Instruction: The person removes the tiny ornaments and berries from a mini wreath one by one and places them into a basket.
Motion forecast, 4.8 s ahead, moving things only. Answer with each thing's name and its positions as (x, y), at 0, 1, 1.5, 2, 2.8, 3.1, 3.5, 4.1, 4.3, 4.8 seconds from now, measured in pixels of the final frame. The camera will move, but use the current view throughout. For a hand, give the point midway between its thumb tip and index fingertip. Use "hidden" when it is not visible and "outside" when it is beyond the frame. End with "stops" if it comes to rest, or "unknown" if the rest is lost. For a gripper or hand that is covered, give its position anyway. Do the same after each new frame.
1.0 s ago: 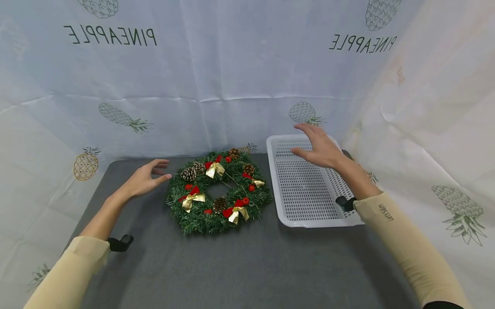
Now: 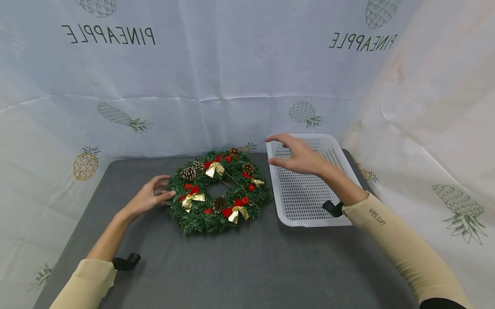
right hand: (267, 151) (235, 169) (224, 179) (216, 188) (216, 201) (216, 202) (213, 207) (213, 208) (213, 207) (214, 204)

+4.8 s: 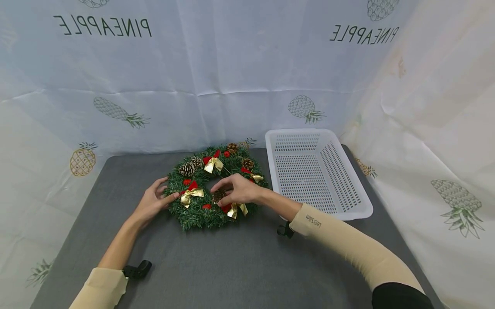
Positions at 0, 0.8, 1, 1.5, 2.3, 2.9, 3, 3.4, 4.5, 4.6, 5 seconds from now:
small brown pine cone: (218, 197) (220, 185) (221, 184) (224, 179) (239, 166) (261, 146) (266, 142) (279, 136) (284, 141) (284, 143) (284, 148)
right hand: (213, 200) (214, 190) (215, 189) (218, 183) (234, 168) (257, 148) (263, 144) (276, 137) (281, 142) (280, 144) (281, 150)

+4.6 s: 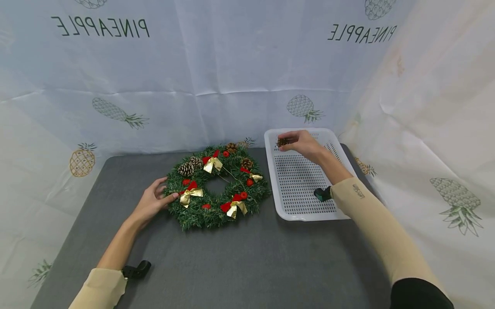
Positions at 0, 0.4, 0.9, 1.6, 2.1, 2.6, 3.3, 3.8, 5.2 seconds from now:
small brown pine cone: (282, 142) (283, 147) (285, 155) (285, 162) (282, 172) stops
right hand: (279, 143) (280, 149) (282, 157) (283, 165) (283, 167) (281, 162) (280, 149) (275, 145) (251, 151)

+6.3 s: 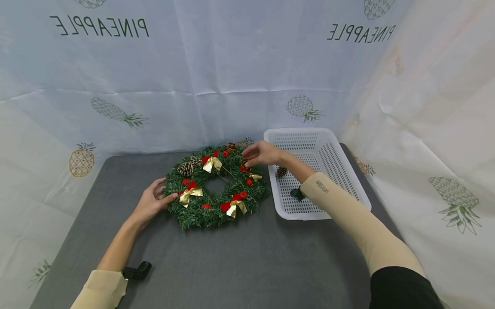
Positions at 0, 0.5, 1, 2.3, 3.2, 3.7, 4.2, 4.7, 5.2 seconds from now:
small brown pine cone: (244, 162) (245, 163) (245, 163) (245, 155) (252, 141) (260, 138) (269, 139) (275, 141) (280, 143)
right hand: (243, 160) (243, 163) (243, 164) (244, 153) (253, 139) (262, 135) (271, 136) (278, 138) (283, 140)

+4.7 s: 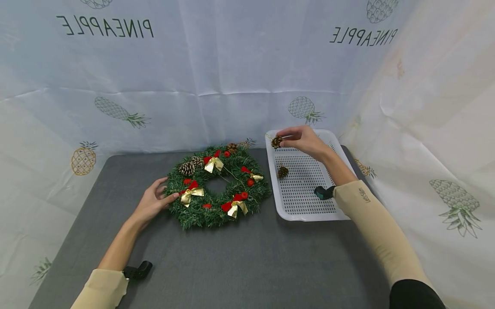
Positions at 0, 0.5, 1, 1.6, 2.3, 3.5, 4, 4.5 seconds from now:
small brown pine cone: (277, 142) (281, 144) (286, 148) (290, 153) (287, 161) stops
right hand: (279, 139) (285, 141) (289, 146) (292, 151) (293, 157) (290, 147) (284, 143) (274, 136)

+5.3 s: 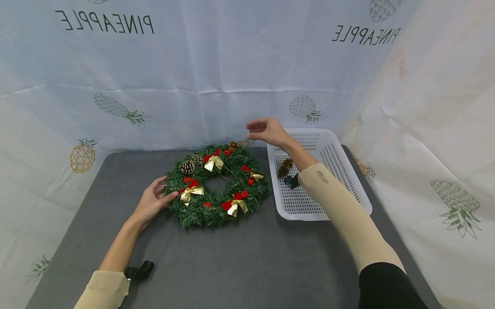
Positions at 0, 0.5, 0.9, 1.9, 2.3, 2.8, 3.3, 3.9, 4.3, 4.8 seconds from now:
small brown pine cone: (233, 147) (233, 147) (233, 147) (233, 147) (232, 146) (232, 145) (232, 142) (235, 135) (239, 134) (247, 132)
right hand: (247, 130) (236, 133) (233, 135) (230, 144) (230, 146) (229, 146) (230, 141) (233, 135) (237, 133) (245, 131)

